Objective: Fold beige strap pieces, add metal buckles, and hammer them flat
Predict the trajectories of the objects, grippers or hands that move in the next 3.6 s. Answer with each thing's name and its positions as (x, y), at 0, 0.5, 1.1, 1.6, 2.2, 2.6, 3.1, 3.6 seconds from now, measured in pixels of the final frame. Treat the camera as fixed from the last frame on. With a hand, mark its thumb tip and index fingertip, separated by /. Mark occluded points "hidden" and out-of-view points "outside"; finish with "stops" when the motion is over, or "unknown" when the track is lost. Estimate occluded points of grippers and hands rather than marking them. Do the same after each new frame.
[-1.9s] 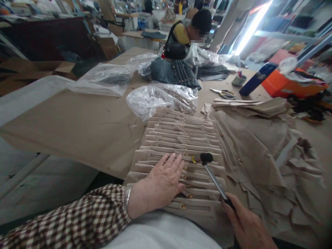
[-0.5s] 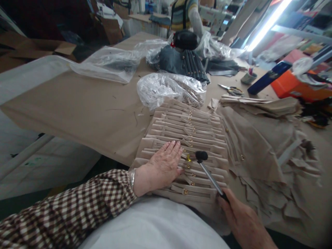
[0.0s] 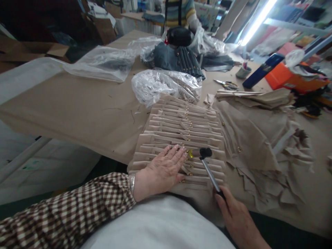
black and yellow mallet: (211, 173) (211, 156) (215, 165) (239, 186) (208, 189) (244, 176) (234, 173) (235, 165)
left hand: (184, 176)/(186, 155) (184, 170)/(186, 152) (182, 169)/(183, 152) (181, 169)/(184, 152) (178, 167)/(184, 153) (184, 166)/(188, 158) (192, 161)/(190, 162) (188, 170)/(187, 172)
right hand: (218, 194)/(214, 191) (219, 176)/(216, 172) (226, 189)/(224, 185) (234, 210)/(230, 201) (222, 214)/(219, 207) (252, 203)/(250, 191) (240, 188)/(237, 174) (198, 147)/(192, 147)

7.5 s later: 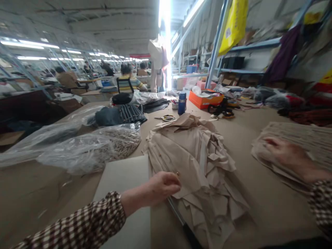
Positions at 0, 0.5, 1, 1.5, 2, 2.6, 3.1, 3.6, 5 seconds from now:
stack of beige zippered panels: (301, 152) (269, 199) stops
beige zippered panel with ring pull: (179, 160) (173, 156) (172, 148) (147, 143) outside (102, 234) stops
beige zippered fabric panel: hidden hidden hidden hidden (133, 157) (133, 157) (173, 151) (174, 154) hidden
left hand: (182, 191)/(181, 193) (134, 203)/(137, 204) (92, 239)/(101, 236) (61, 230)/(80, 225) (31, 223)/(42, 229) (117, 214)/(127, 201) (118, 205)/(128, 194) (121, 201)/(132, 189) outside
right hand: (265, 146)/(261, 143) (158, 166)/(161, 165) (154, 157)/(158, 155) (144, 140)/(144, 138) (44, 228)/(63, 209) (155, 171)/(154, 168) (202, 143)/(205, 145) (207, 132)/(211, 137) outside

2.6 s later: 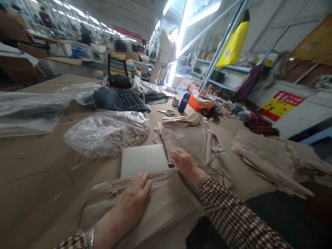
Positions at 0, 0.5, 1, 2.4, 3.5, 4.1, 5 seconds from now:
beige zippered fabric panel: (187, 142) (188, 142) (208, 143) hidden (152, 201) (146, 224) (146, 224)
left hand: (145, 191)/(151, 181) (146, 184)/(151, 176) (162, 177)/(166, 169) (171, 220)/(157, 241) (144, 188)/(151, 182) (145, 181)/(150, 177) (164, 178)/(160, 143)
right hand: (177, 157)/(173, 155) (206, 138)/(207, 140) (224, 130)/(225, 134) (211, 204)/(203, 193) (172, 158)/(172, 159) (198, 140)/(201, 140) unknown

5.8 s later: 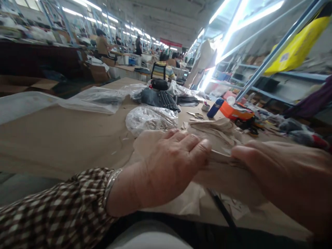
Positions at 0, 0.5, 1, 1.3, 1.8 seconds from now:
beige zippered fabric panel: (220, 173) (170, 186) (170, 177) (172, 172) (173, 166)
left hand: (201, 162)/(206, 154) (165, 159)/(159, 161) (164, 154)/(161, 155) (165, 168)/(174, 163) (163, 167)/(173, 162)
right hand: (242, 175)/(237, 173) (185, 161)/(188, 166) (183, 159)/(182, 162) (188, 146)/(187, 143) (215, 125)/(211, 125)

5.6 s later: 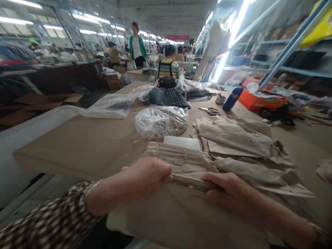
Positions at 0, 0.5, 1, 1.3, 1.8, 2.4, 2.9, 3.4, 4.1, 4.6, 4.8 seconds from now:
beige zippered fabric panel: (182, 207) (175, 150) (181, 166) (182, 188) (185, 184) (185, 184) (185, 184) (185, 184) (185, 184) hidden hidden
beige zippered fabric panel: (239, 137) (239, 137) (239, 137) (239, 137) (239, 137) (239, 130) (236, 130) (241, 106) hidden hidden (188, 205)
left hand: (169, 175)/(162, 182) (170, 159)/(165, 161) (179, 169)/(177, 167) (178, 173)/(181, 167) (176, 171)/(181, 165) (177, 166)/(181, 160) (177, 167)/(182, 161) (215, 148)/(220, 148) (206, 135)/(200, 134) (206, 179)/(188, 185) (177, 167)/(171, 169)

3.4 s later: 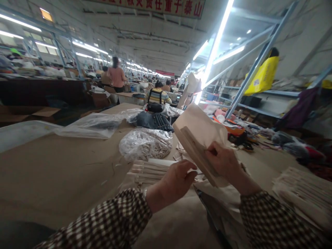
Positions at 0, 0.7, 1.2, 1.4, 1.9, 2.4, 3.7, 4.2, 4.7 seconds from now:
beige zippered fabric panel: (202, 142) (186, 171) hidden (167, 233) (169, 209) (168, 219) stops
beige zippered fabric panel: hidden hidden hidden (232, 199) (232, 199) (220, 187) (239, 207) (201, 220) outside
left hand: (192, 172)/(196, 173) (184, 161)/(179, 160) (179, 201)/(165, 207) (159, 194)/(153, 197) (160, 182)/(156, 182) (163, 191)/(167, 189) (206, 177)/(208, 172) (180, 189)/(175, 192) (162, 226)/(151, 232)
right hand: (208, 151)/(210, 154) (203, 158)/(203, 147) unknown

